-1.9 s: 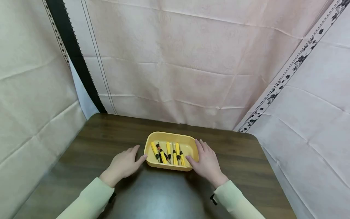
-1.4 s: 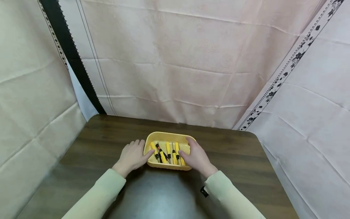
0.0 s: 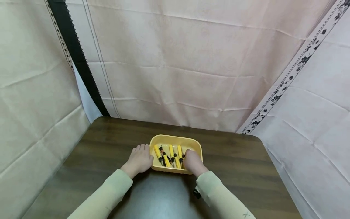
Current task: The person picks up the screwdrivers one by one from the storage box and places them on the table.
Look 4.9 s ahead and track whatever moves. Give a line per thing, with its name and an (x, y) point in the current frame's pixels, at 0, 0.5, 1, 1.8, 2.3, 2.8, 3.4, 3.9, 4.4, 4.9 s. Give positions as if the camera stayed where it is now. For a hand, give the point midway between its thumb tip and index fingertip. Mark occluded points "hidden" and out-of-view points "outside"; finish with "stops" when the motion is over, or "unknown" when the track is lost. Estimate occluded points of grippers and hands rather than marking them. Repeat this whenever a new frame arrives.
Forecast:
yellow and black screwdriver: (184, 156) (183, 157) (184, 155) (193, 150) (207, 147) (211, 158) stops
right hand: (184, 158) (184, 159) (185, 159) (192, 148) (205, 146) (210, 156) stops

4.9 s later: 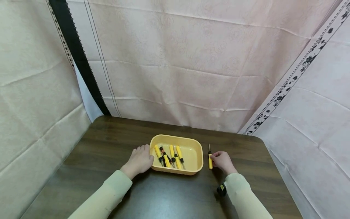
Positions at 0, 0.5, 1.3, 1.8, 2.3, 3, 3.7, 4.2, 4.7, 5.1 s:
yellow and black screwdriver: (180, 156) (180, 156) (180, 156) (180, 156) (179, 154) (179, 155) (180, 156) (182, 148) (185, 146) (189, 145)
right hand: (210, 157) (210, 151) (190, 146) (180, 152) (178, 155) (179, 157) (181, 159) (181, 151) (183, 144) (187, 143)

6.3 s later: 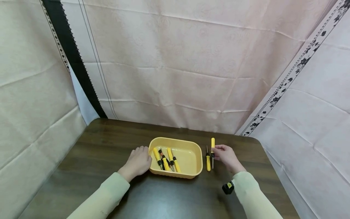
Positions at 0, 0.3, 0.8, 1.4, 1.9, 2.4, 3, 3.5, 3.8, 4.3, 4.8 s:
yellow and black screwdriver: (213, 151) (215, 156) stops
right hand: (212, 148) (212, 153) (211, 155) (211, 156) (212, 156) (213, 154) (205, 143) (192, 145) (184, 150) (178, 160) (176, 164)

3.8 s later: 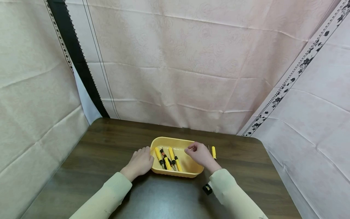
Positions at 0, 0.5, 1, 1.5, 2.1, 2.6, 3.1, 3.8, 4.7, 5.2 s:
yellow and black screwdriver: (177, 161) (177, 161) (177, 161) (177, 161) (179, 160) (181, 157) (184, 150) (193, 147) (212, 146) (222, 152)
right hand: (186, 150) (180, 160) (178, 163) (176, 164) (180, 165) (181, 162) (182, 152) (190, 148) (210, 146) (220, 152)

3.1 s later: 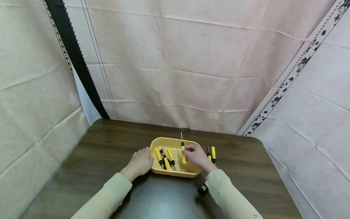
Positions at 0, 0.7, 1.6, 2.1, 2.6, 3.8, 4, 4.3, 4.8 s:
yellow and black screwdriver: (183, 150) (192, 146) (211, 145) (220, 151) (221, 158) (220, 161) (220, 160) (220, 160) (220, 163)
right hand: (181, 152) (190, 148) (209, 146) (220, 151) (221, 159) (221, 163) (221, 163) (222, 162) (222, 159)

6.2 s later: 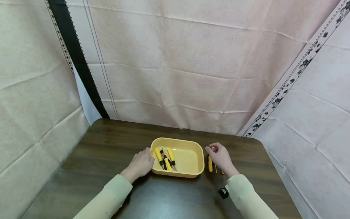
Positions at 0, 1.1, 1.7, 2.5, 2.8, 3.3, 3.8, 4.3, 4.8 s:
right hand: (206, 148) (199, 147) (185, 149) (175, 156) (174, 157) (173, 160) (174, 161) (172, 159) (175, 161)

